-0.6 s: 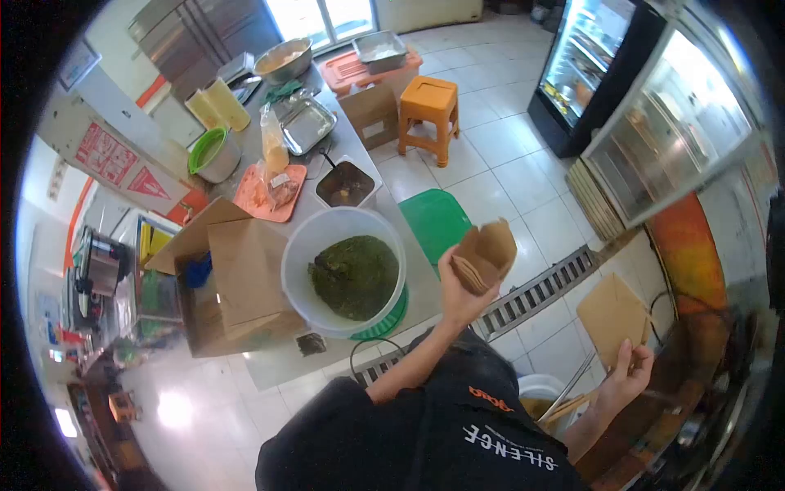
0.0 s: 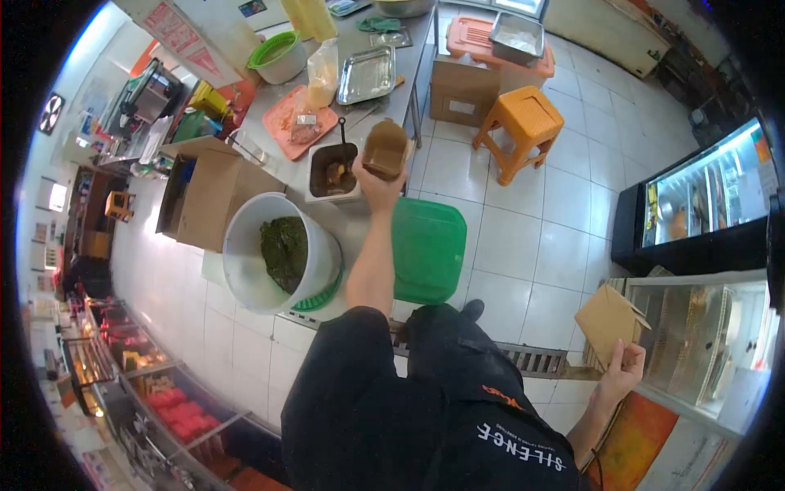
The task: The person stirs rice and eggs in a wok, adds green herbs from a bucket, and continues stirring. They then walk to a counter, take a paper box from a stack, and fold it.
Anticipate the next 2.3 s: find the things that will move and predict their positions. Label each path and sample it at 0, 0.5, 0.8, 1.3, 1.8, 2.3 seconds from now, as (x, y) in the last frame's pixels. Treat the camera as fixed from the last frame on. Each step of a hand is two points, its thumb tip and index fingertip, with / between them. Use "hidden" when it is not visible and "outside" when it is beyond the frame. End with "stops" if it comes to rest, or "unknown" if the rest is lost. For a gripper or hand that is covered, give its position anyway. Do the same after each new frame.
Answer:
stack of brown paper boxes: (385, 150) (363, 203) stops
brown paper box: (610, 323) (608, 331) (613, 409) outside outside (508, 469)
left hand: (402, 167)/(364, 154) (446, 193)/(414, 190) (587, 402)/(622, 378) outside outside (515, 456)/(502, 476)
right hand: (622, 346)/(623, 352) (613, 347)/(615, 350) (616, 408)/(614, 408) outside outside (449, 363)/(449, 356)

